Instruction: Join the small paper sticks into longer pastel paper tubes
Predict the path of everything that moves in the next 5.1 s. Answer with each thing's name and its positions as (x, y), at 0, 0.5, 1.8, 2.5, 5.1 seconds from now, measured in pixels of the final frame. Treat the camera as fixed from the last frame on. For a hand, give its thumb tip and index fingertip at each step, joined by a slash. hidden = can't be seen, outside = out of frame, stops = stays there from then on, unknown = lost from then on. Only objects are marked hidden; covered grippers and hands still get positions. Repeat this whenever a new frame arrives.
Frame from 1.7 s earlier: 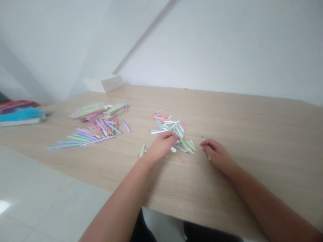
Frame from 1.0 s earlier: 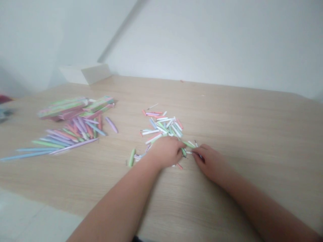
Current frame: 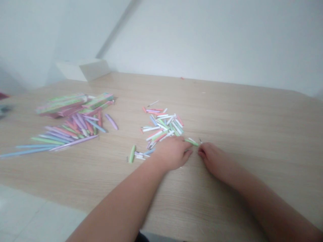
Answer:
thin white refill stick: hidden hidden (200, 148) (201, 148) (180, 121)
white tube barrel: (181, 162) (181, 162) (181, 162) (181, 162) (173, 124)
left hand: (192, 152)/(188, 151) (193, 152)/(190, 153) (190, 142)/(192, 146) (190, 143)/(193, 147) (175, 120)/(172, 133)
right hand: (200, 152)/(200, 155) (200, 153)/(199, 156) (205, 150)/(200, 152) (204, 151)/(200, 153) (181, 121)/(180, 121)

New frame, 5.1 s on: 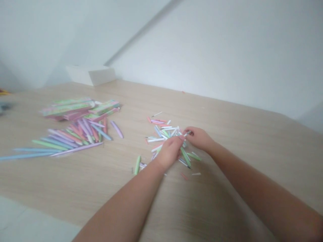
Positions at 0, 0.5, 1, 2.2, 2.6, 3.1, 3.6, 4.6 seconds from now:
thin white refill stick: (185, 135) hidden hidden (199, 153) (198, 156) (200, 155) (200, 155) hidden
white tube barrel: (181, 138) hidden hidden (187, 151) (188, 153) (188, 153) (188, 152) (195, 157)
white tapered tube piece: hidden hidden (196, 137) (217, 157) (212, 158) (217, 157) (216, 157) (207, 160)
right hand: (186, 134)/(184, 134) (180, 138)/(181, 138) (188, 141)/(190, 137) (219, 159)/(220, 156) (214, 161)/(214, 158) (219, 159)/(219, 156) (218, 160)/(218, 157) (210, 161)/(208, 159)

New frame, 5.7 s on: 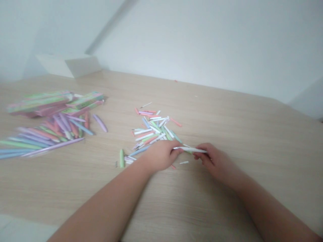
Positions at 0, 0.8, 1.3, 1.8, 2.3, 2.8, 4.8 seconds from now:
white tube barrel: (184, 149) (184, 150) (184, 149) (185, 149) (184, 150) (180, 139) (41, 118)
white tapered tube piece: (198, 151) (196, 152) (196, 152) (197, 151) (194, 153) (189, 147) hidden
left hand: (181, 150)/(181, 152) (181, 151)/(179, 153) (181, 150)/(180, 152) (181, 151)/(179, 153) (181, 152)/(178, 154) (178, 133)/(172, 124) unknown
right hand: (198, 153)/(195, 154) (197, 154)/(194, 155) (197, 154)/(196, 156) (198, 154)/(197, 157) (197, 155)/(194, 157) (194, 148)/(193, 161) (39, 131)/(35, 129)

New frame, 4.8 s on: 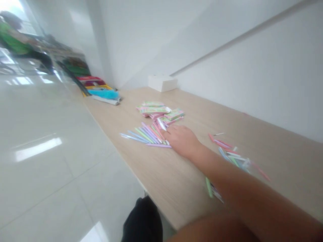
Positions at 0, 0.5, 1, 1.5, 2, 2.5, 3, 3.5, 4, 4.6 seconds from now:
white tube barrel: (161, 124) (151, 127) stops
right hand: (169, 137)/(164, 133) (156, 135)/(157, 135) (295, 186)/(288, 175) (255, 170)/(251, 160) (252, 171)/(243, 164) (246, 170)/(236, 163) (244, 163)/(242, 164) (307, 215)/(296, 214) (302, 217)/(288, 210) (299, 220)/(290, 216)

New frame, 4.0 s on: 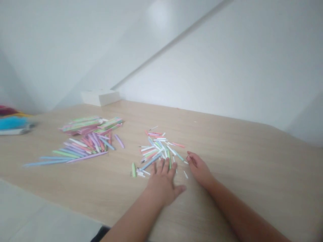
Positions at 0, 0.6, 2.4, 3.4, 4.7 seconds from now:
second thin white refill stick: (187, 162) (185, 160) hidden (178, 157) (178, 158)
left hand: (187, 187)/(176, 163) (185, 167)/(186, 157) unknown
right hand: (187, 158)/(185, 158) (183, 160)/(183, 161) (192, 125)/(190, 124) (195, 140)/(192, 140) (202, 152)/(199, 155)

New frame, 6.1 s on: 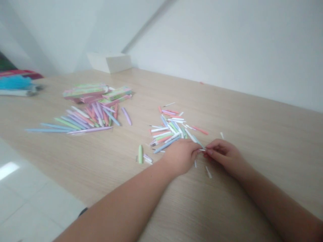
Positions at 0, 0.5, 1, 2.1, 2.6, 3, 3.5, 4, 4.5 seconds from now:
second thin white refill stick: (202, 150) (201, 150) (200, 150) (200, 150) (201, 150) (197, 150) (204, 148) (206, 145) (205, 144)
left hand: (200, 150)/(202, 152) (199, 151)/(200, 153) (198, 151)/(200, 151) (197, 150)/(198, 153) (200, 151)/(201, 143) (200, 152)/(200, 140) (187, 157)/(196, 151) (189, 153)/(195, 144) (191, 135)/(196, 134)
right hand: (207, 150)/(207, 150) (206, 152)/(206, 151) (205, 153)/(204, 152) (204, 152)/(203, 151) (204, 152)/(201, 150) (203, 157)/(192, 149) (205, 148)/(203, 140) (206, 145)/(202, 138) (205, 143)/(203, 137)

